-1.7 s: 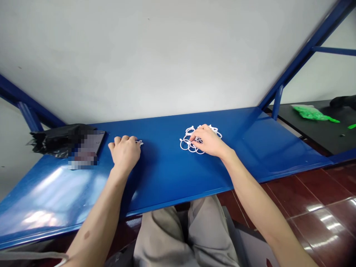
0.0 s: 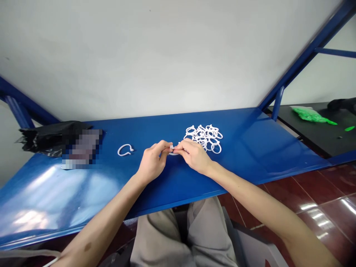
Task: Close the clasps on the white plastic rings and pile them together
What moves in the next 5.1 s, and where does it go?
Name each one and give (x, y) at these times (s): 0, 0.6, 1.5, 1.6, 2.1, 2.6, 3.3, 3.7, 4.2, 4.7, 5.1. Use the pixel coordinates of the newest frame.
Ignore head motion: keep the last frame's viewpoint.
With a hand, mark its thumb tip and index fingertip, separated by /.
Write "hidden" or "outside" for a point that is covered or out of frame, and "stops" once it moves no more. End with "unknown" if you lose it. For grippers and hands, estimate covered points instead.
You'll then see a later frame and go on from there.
white plastic clasp ring: (174, 150) (203, 128) hidden hidden hidden hidden hidden hidden hidden hidden hidden
white plastic clasp ring: (125, 150) (140, 146) (158, 140) (165, 142) (173, 145) (177, 144) (205, 130) hidden hidden hidden hidden
left hand: (168, 147)/(172, 148) (134, 140)/(135, 130) (153, 139)/(149, 143) (159, 140)/(155, 145) (167, 143)/(169, 143) (169, 142)/(170, 142) (157, 143)/(154, 137) stops
right hand: (175, 150)/(176, 154) (202, 122)/(201, 125) (177, 140)/(179, 141) (170, 147)/(173, 145) (177, 144)/(172, 144) (179, 140)/(174, 140) (201, 126)/(198, 125) (177, 152)/(176, 146) (185, 137)/(189, 128) (186, 138)/(196, 123) (183, 141)/(191, 124)

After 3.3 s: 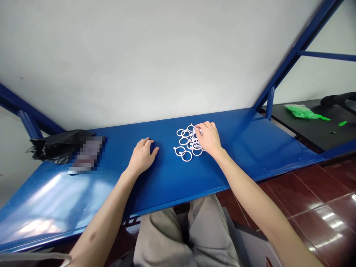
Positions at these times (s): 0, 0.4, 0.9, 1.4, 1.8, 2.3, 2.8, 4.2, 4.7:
left hand: (156, 147)/(153, 142) (156, 147)/(152, 141) (156, 148)/(152, 142) (157, 148)/(153, 142) (157, 148)/(154, 142) (157, 148)/(154, 142) (186, 164)/(181, 143) (192, 152)/(191, 140) (184, 144)/(181, 134)
right hand: (196, 129)/(194, 128) (175, 154)/(173, 149) (182, 139)/(186, 131) (183, 140)/(192, 126) (180, 144)/(188, 128) (179, 144)/(184, 129) (200, 128)/(199, 124) (200, 131)/(196, 131) (210, 124)/(208, 128)

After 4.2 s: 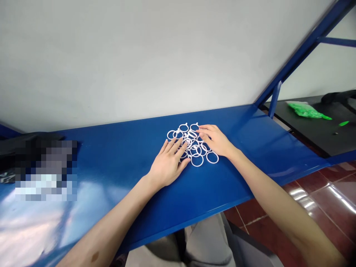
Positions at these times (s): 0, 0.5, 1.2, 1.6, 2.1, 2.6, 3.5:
left hand: (189, 158)/(188, 143) (179, 149)/(177, 136) unknown
right hand: (199, 134)/(194, 131) (211, 124)/(207, 128) (206, 132)/(207, 136) (205, 132)/(205, 135) (205, 132)/(206, 137) (203, 133)/(207, 139) (205, 133)/(207, 135)

